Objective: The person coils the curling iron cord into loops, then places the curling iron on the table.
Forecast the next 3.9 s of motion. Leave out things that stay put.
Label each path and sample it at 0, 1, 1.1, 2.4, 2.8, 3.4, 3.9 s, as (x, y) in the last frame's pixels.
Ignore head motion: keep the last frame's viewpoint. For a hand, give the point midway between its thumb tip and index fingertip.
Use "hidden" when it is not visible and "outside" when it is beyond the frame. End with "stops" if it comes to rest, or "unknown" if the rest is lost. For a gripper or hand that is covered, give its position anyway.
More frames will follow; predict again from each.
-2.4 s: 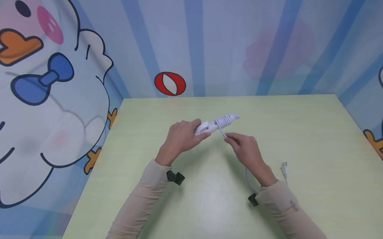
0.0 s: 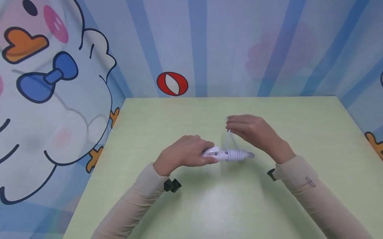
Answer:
white curling iron with cord: (217, 155) (209, 128) (208, 127) (214, 133) (216, 138) (218, 154) (218, 159)
left hand: (210, 155) (202, 132) (202, 131) (208, 134) (211, 138) (211, 152) (211, 158)
right hand: (226, 130) (224, 132) (224, 132) (220, 135) (223, 136) (221, 136) (229, 132)

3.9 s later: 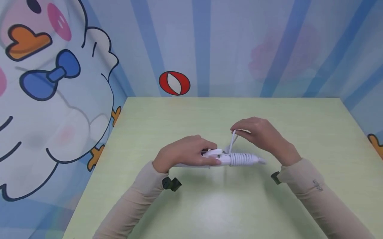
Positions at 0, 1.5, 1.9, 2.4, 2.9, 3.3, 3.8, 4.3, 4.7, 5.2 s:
white curling iron with cord: (220, 159) (211, 126) (215, 130) (218, 137) (221, 153) (222, 158) (221, 156) (214, 137) (215, 131) (216, 135)
left hand: (212, 158) (204, 130) (209, 133) (213, 138) (214, 152) (214, 156) (214, 155) (210, 140) (209, 134) (211, 135)
right hand: (230, 132) (223, 137) (224, 137) (227, 137) (226, 139) (230, 135) (228, 135) (225, 135) (223, 140) (222, 145)

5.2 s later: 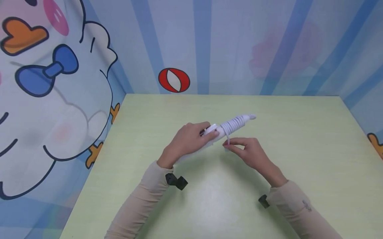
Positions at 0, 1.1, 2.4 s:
white curling iron with cord: (216, 133) (223, 161) (222, 160)
left hand: (211, 134) (216, 159) (217, 158)
right hand: (222, 144) (230, 152) (227, 147)

